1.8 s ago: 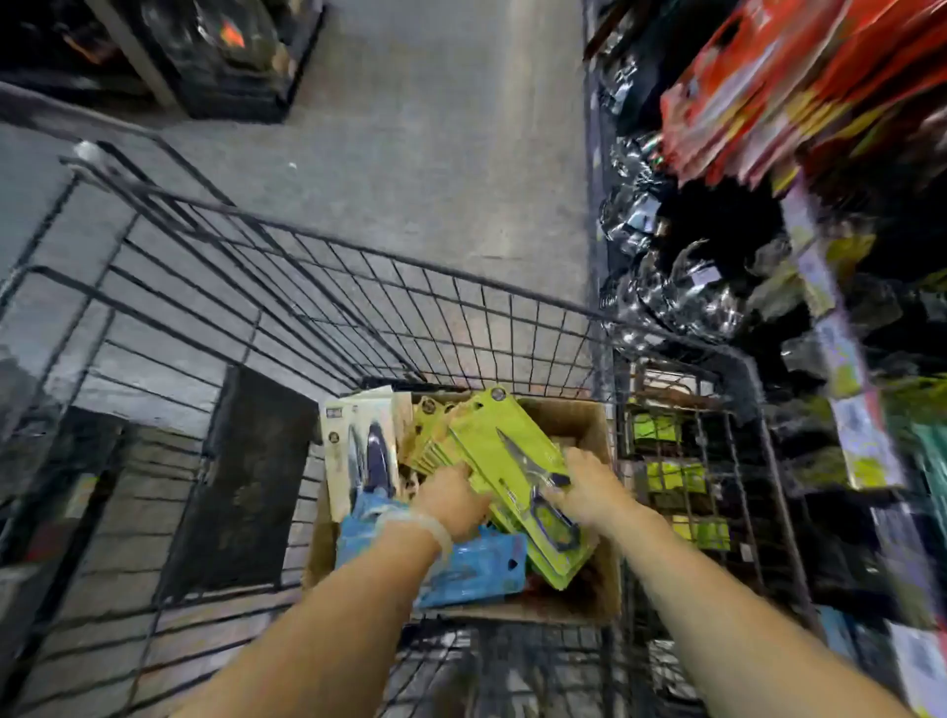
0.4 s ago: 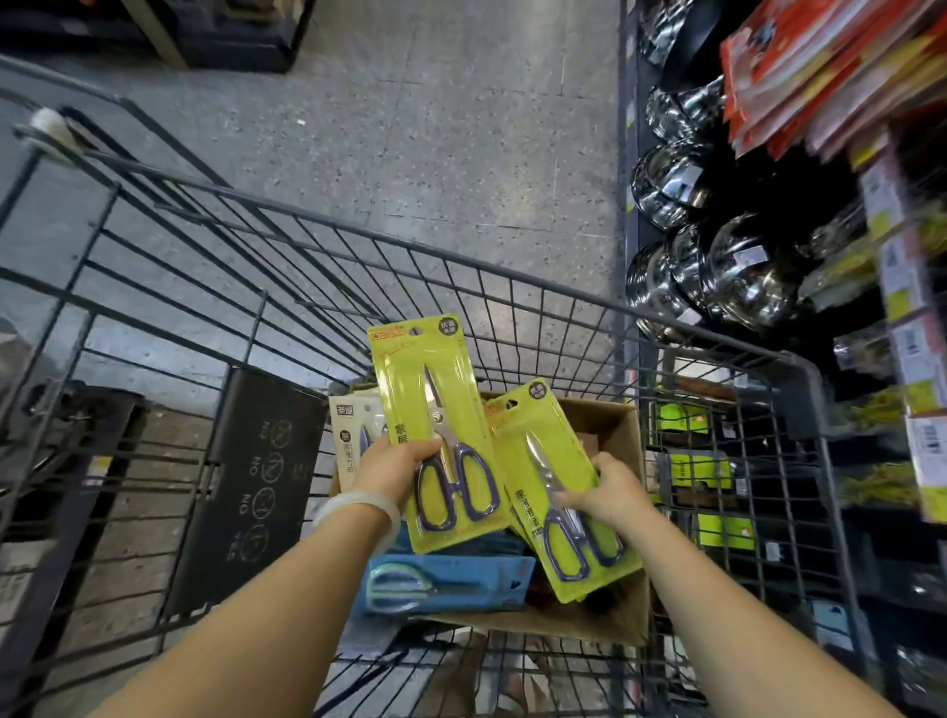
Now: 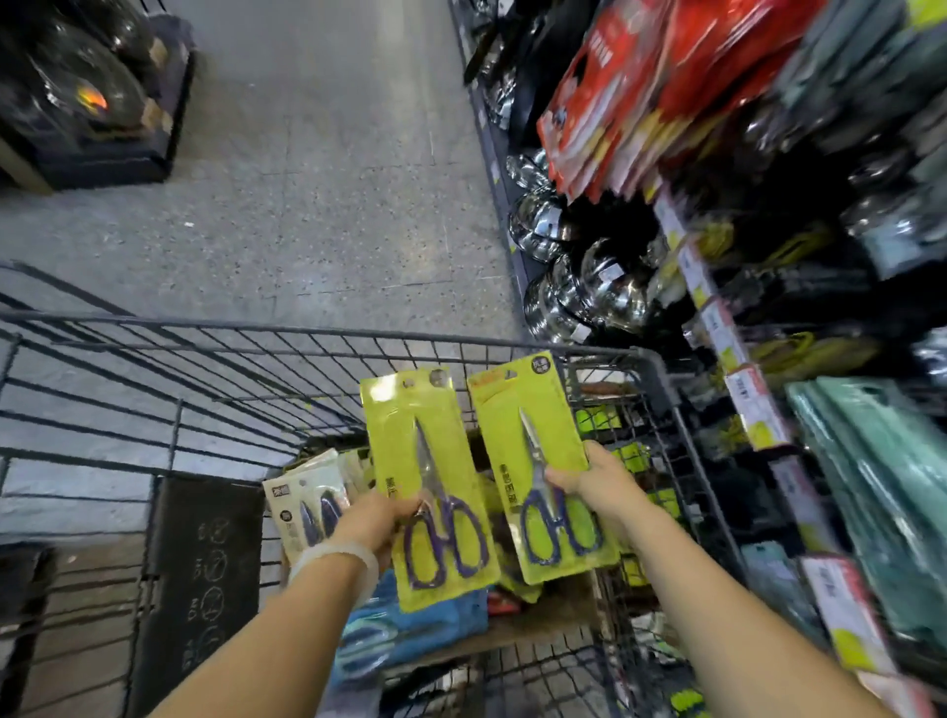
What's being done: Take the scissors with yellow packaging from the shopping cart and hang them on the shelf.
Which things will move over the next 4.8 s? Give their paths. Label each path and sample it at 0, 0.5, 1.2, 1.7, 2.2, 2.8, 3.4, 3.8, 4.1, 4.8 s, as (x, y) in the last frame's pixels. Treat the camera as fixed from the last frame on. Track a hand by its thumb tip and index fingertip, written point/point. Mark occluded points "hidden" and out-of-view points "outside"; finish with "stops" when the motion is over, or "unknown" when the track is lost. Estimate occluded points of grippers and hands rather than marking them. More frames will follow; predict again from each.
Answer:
scissors in yellow packaging: (428, 486) (694, 614) hidden hidden hidden hidden hidden hidden hidden hidden
scissors in yellow packaging: (542, 466) outside hidden hidden hidden hidden hidden hidden hidden hidden
left hand: (436, 493)/(431, 500) (625, 555)/(613, 540) unknown
right hand: (544, 468)/(566, 441) (803, 626)/(822, 608) unknown

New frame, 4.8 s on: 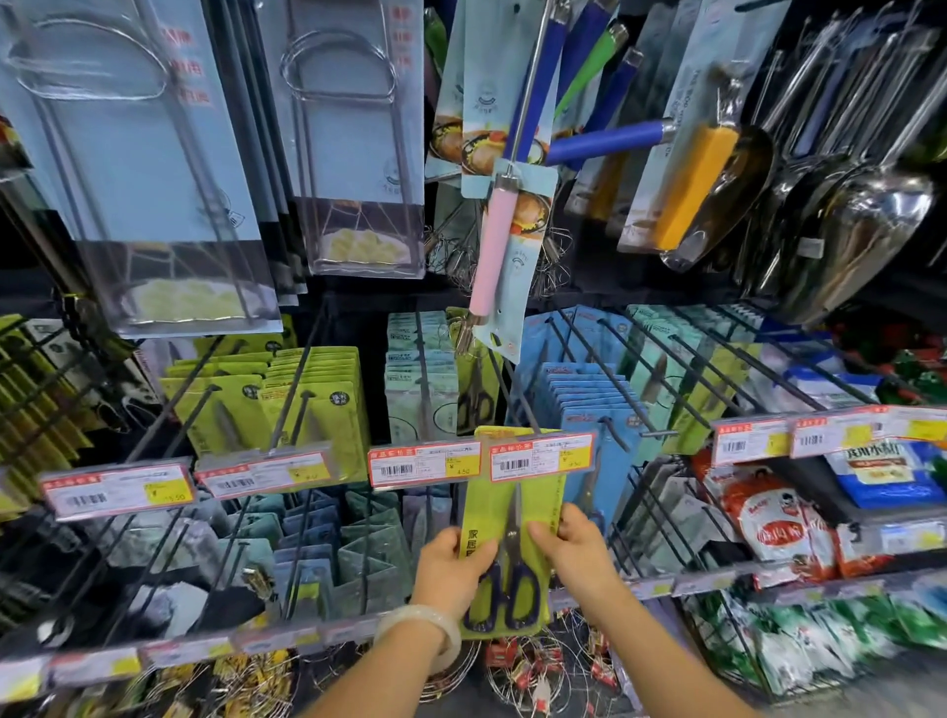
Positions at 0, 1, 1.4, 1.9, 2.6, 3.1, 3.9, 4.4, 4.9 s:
scissors in yellow packaging: (512, 533) (489, 422) (489, 422) hidden hidden hidden hidden hidden hidden
left hand: (497, 542)/(493, 540) (427, 560)/(391, 534) (123, 703)/(83, 636) unknown
right hand: (528, 522)/(528, 521) (485, 544)/(506, 534) (192, 661)/(210, 612) outside unknown

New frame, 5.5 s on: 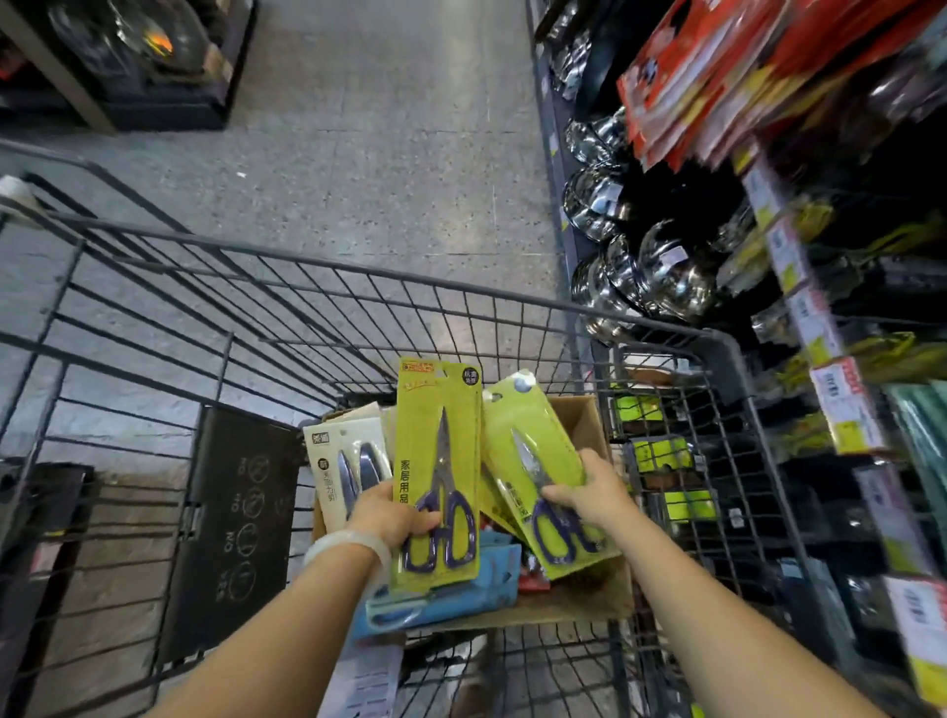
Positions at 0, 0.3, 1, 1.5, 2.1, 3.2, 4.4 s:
scissors in yellow packaging: (440, 474) (550, 442) hidden hidden hidden hidden hidden
scissors in yellow packaging: (543, 477) (662, 468) hidden hidden hidden hidden hidden
left hand: (440, 523)/(437, 496) (549, 495)/(517, 452) outside unknown
right hand: (541, 491)/(559, 468) (644, 480)/(669, 466) unknown

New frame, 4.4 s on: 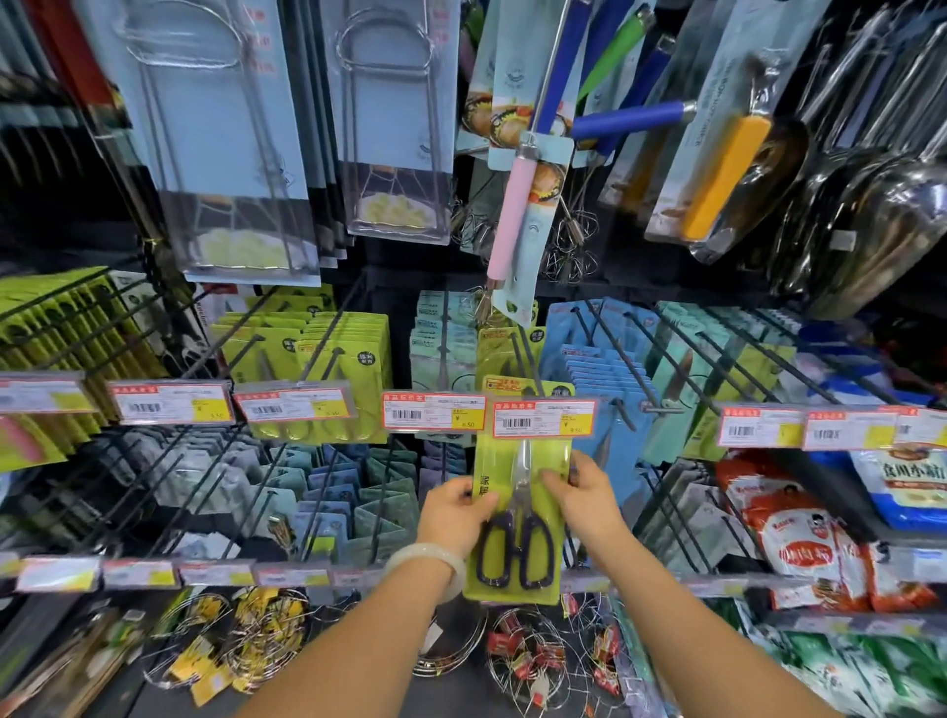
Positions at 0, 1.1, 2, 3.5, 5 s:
left hand: (497, 493)/(497, 489) outside unknown
right hand: (542, 469)/(543, 461) outside outside outside outside

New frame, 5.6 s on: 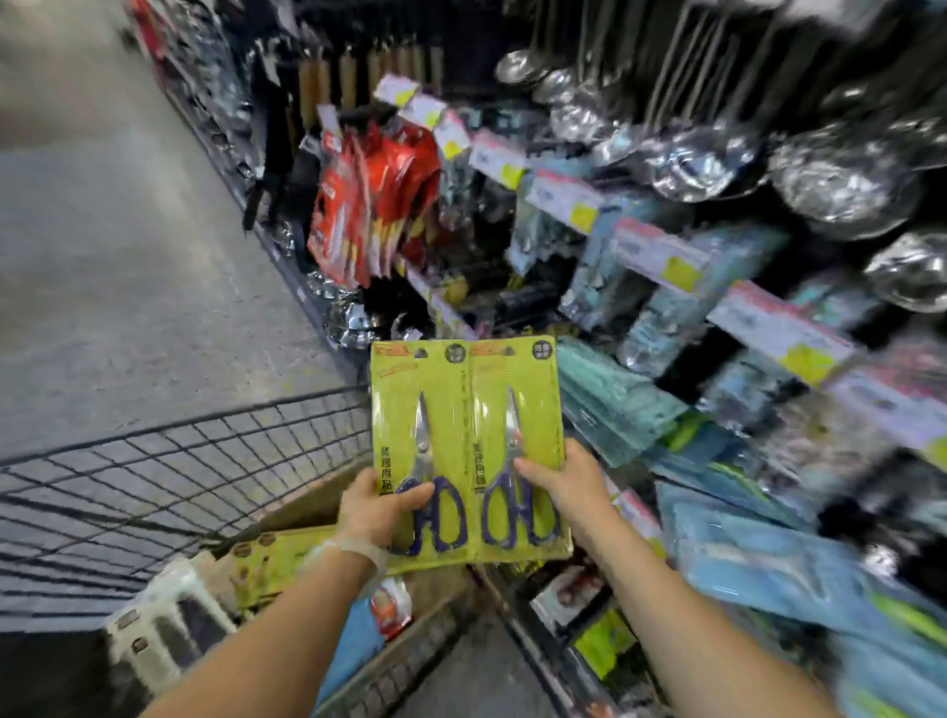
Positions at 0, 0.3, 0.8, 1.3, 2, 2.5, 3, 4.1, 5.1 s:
scissors in yellow packaging: (422, 453) (747, 625) hidden hidden hidden hidden hidden hidden hidden
scissors in yellow packaging: (516, 449) (930, 707) hidden hidden hidden hidden hidden hidden hidden
left hand: (433, 493)/(412, 478) (743, 674)/(703, 627) unknown
right hand: (512, 465)/(526, 448) (912, 714)/(920, 686) unknown

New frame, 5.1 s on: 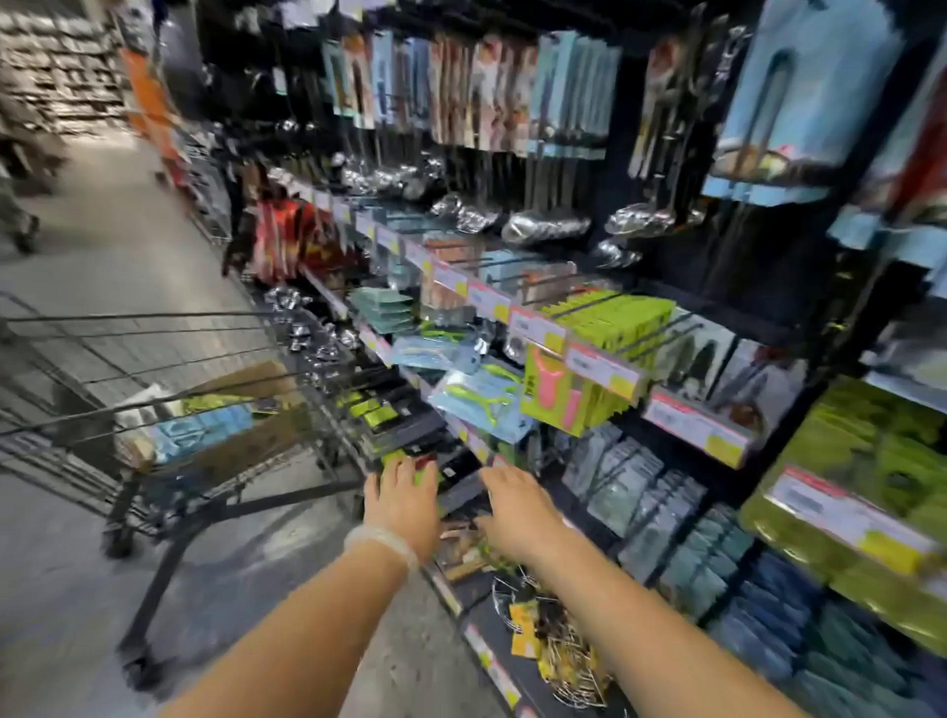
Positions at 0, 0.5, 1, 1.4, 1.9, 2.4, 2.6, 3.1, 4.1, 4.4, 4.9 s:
scissors in yellow packaging: (222, 403) (222, 403) (222, 403) (222, 403) (224, 396) (230, 398) (217, 379) (166, 397) (197, 352) (249, 317) (380, 362)
scissors in yellow packaging: hidden hidden hidden hidden hidden (175, 369) (175, 369) (236, 398) (247, 330) (291, 308) (416, 384)
left hand: (441, 505)/(429, 449) (192, 455)/(165, 413) (170, 358)/(146, 335) (179, 367)/(159, 350) (192, 401)/(185, 394) (197, 396)/(197, 406) (212, 388)/(203, 396) (177, 395)/(162, 401) (209, 348)/(198, 362) (253, 328)/(249, 330) (370, 387)/(385, 381)
right hand: (478, 516)/(482, 467) (230, 437)/(234, 407) (211, 343)/(213, 329) (218, 356)/(221, 349) (232, 394)/(236, 388) (238, 396)/(241, 386) (225, 376)/(232, 371) (242, 398)/(244, 391) (247, 340)/(256, 335) (293, 321)/(299, 314) (416, 401)/(433, 396)

